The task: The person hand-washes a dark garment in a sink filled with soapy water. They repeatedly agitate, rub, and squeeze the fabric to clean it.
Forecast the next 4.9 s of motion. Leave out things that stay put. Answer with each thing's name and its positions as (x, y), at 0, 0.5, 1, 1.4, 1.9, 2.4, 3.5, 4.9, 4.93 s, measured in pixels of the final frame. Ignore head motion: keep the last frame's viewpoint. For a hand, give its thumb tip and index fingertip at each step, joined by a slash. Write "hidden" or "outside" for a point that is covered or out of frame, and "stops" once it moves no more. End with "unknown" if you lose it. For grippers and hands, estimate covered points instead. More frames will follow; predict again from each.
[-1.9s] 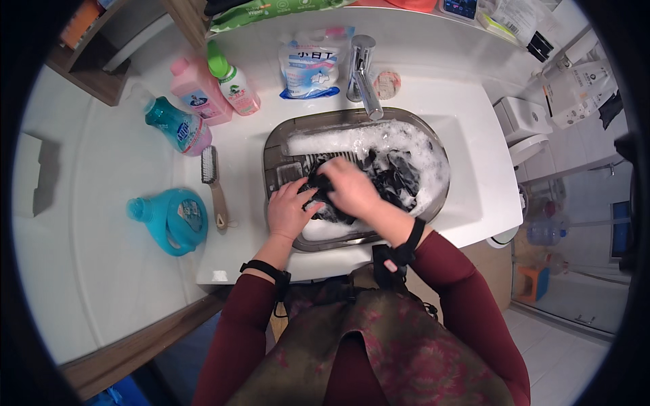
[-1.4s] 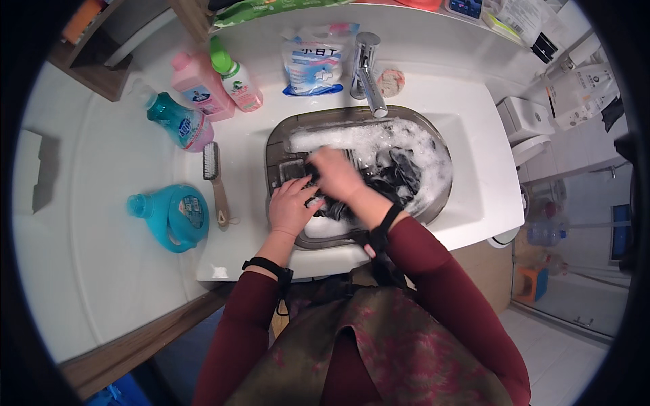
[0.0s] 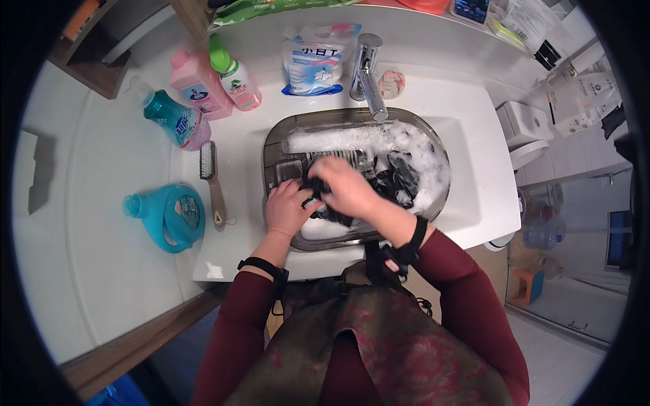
dark wet garment: (350, 191) (342, 189) (340, 189) (339, 192) (342, 189) (341, 190) (336, 190) (356, 149) (356, 151)
left hand: (319, 204)/(312, 189) (318, 204)/(313, 189) (319, 202)/(313, 189) (319, 203)/(313, 189) (315, 203)/(310, 190) (318, 203)/(311, 189) (316, 205)/(310, 190) (340, 147)/(337, 122) (341, 152)/(338, 126)
right hand: (333, 182)/(322, 166) (352, 182)/(343, 166) (345, 184)/(338, 168) (342, 192)/(332, 176) (327, 187)/(316, 171) (335, 172)/(327, 156) (339, 182)/(334, 159) (351, 145)/(353, 125) (356, 145)/(354, 128)

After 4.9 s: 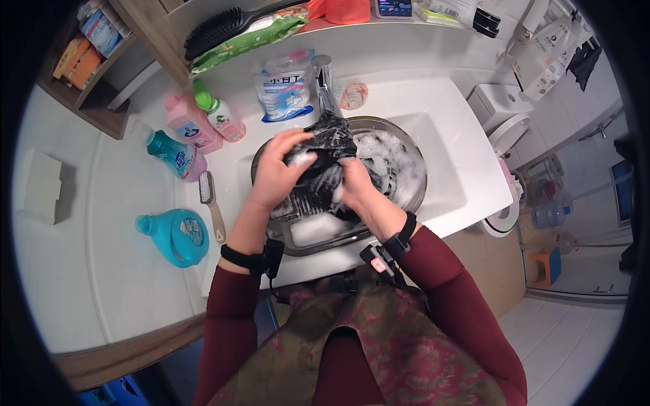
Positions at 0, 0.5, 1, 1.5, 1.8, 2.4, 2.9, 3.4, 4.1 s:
dark wet garment: (325, 157) (333, 185) (335, 187) (336, 180) (339, 183) (315, 131) (316, 166) (323, 183) (338, 183)
left hand: (310, 159)/(303, 138) (327, 239)/(328, 200) (338, 197)/(335, 170) (334, 190)/(327, 156) (321, 191)/(316, 167) (303, 139)/(302, 118) (298, 170)/(305, 164) (313, 218)/(319, 172) (335, 192)/(335, 158)
right hand: (325, 152)/(322, 139) (350, 232)/(339, 191) (350, 191)/(349, 171) (343, 194)/(355, 164) (389, 198)/(381, 164) (339, 164)/(340, 159) (340, 173)/(327, 172) (329, 225)/(334, 168) (340, 197)/(350, 157)

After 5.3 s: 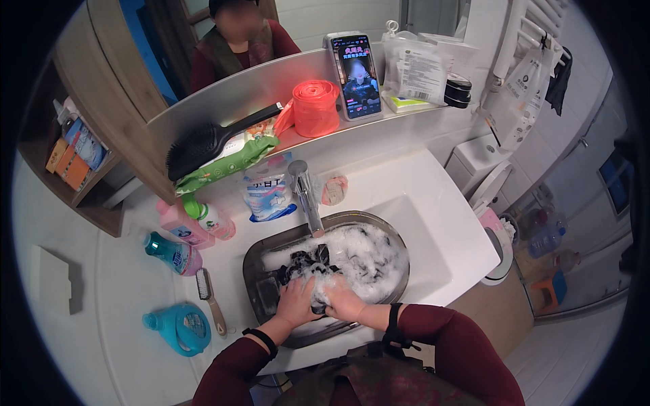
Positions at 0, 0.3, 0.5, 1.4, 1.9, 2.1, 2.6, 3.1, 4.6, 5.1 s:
dark wet garment: (313, 278) (322, 283) (328, 269) (312, 285) (322, 277) (317, 271) (309, 287) (318, 263) (330, 277) (322, 273)
left hand: (323, 314)/(313, 277) (325, 298)/(318, 263) (329, 275)/(321, 250) (322, 318)/(316, 277) (323, 283)/(321, 252) (316, 273)/(320, 248) (311, 311)/(312, 278) (303, 281)/(302, 252) (315, 276)/(321, 254) (308, 279)/(320, 272)
right hand: (328, 309)/(323, 285) (333, 290)/(333, 262) (337, 269)/(339, 246) (334, 310)/(320, 298) (323, 269)/(326, 256) (323, 266)/(325, 242) (323, 296)/(317, 269) (328, 270)/(328, 250) (345, 270)/(338, 251) (335, 258)/(341, 256)

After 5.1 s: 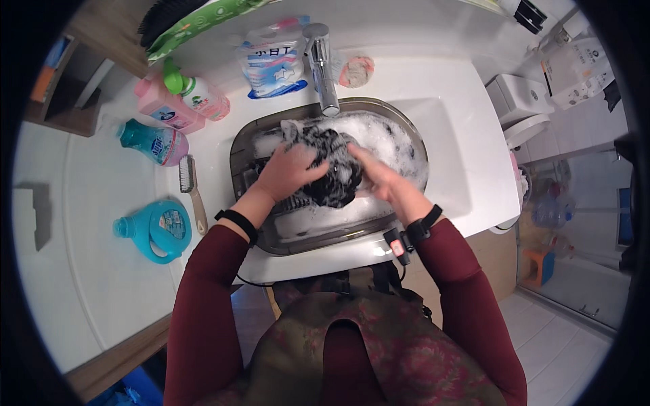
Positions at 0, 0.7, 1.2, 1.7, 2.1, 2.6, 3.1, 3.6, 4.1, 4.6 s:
dark wet garment: (327, 166) (309, 170) (334, 171) (323, 165) (308, 181) (329, 173) (341, 157) (321, 176) (336, 182) (347, 161)
left hand: (309, 172)/(324, 165) (314, 209)/(304, 167) (330, 169)/(327, 149) (321, 192)/(315, 151) (315, 220)/(312, 177) (316, 188)/(328, 157) (328, 166)/(327, 133) (325, 205)/(296, 149) (337, 203)/(338, 168) (341, 172)/(338, 135)
right hand: (345, 151)/(351, 151) (318, 206)/(324, 165) (338, 158)/(339, 144) (330, 155)/(336, 138) (320, 217)/(312, 182) (330, 189)/(336, 157) (339, 136)/(344, 134) (337, 183)/(341, 152) (342, 189)/(353, 162) (349, 146)/(352, 145)

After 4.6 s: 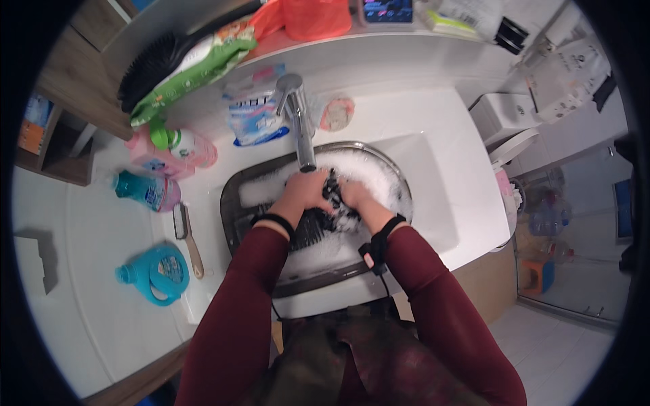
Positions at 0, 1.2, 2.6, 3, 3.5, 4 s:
dark wet garment: (334, 201) (325, 205) (317, 233) (329, 225) (341, 225) (358, 230)
left hand: (328, 214)/(324, 177) (312, 220)/(320, 189) (310, 255)/(312, 220) (318, 226)/(321, 200) (336, 222)/(344, 214) (347, 256)/(354, 232)
right hand: (336, 186)/(338, 184) (327, 223)/(335, 190) (322, 266)/(331, 232) (326, 236)/(337, 225) (347, 213)/(349, 199) (363, 219)/(356, 205)

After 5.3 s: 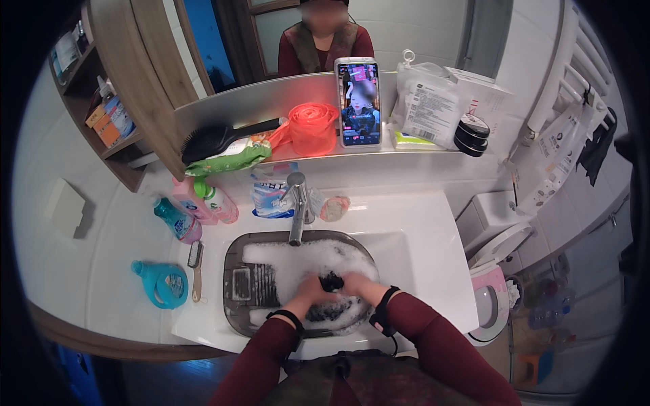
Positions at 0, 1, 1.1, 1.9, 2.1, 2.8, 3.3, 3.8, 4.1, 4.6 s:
dark wet garment: (330, 287) (332, 296) (332, 297) (333, 293) (334, 303) (330, 298) (331, 290) (335, 291) (329, 296) (327, 294)
left hand: (338, 298)/(326, 276) (335, 319)/(317, 290) (334, 317)/(316, 288) (336, 312)/(321, 288) (333, 326)/(320, 304) (321, 299)/(319, 300) (334, 313)/(320, 284) (339, 327)/(327, 298) (325, 309)/(319, 297) (325, 282)/(316, 263)
right hand: (339, 295)/(341, 284) (340, 308)/(335, 286) (339, 307)/(335, 285) (340, 308)/(338, 282) (341, 322)/(334, 288) (332, 304)/(331, 293) (341, 300)/(336, 281) (337, 326)/(328, 299) (333, 305)/(326, 287) (336, 282)/(331, 278)

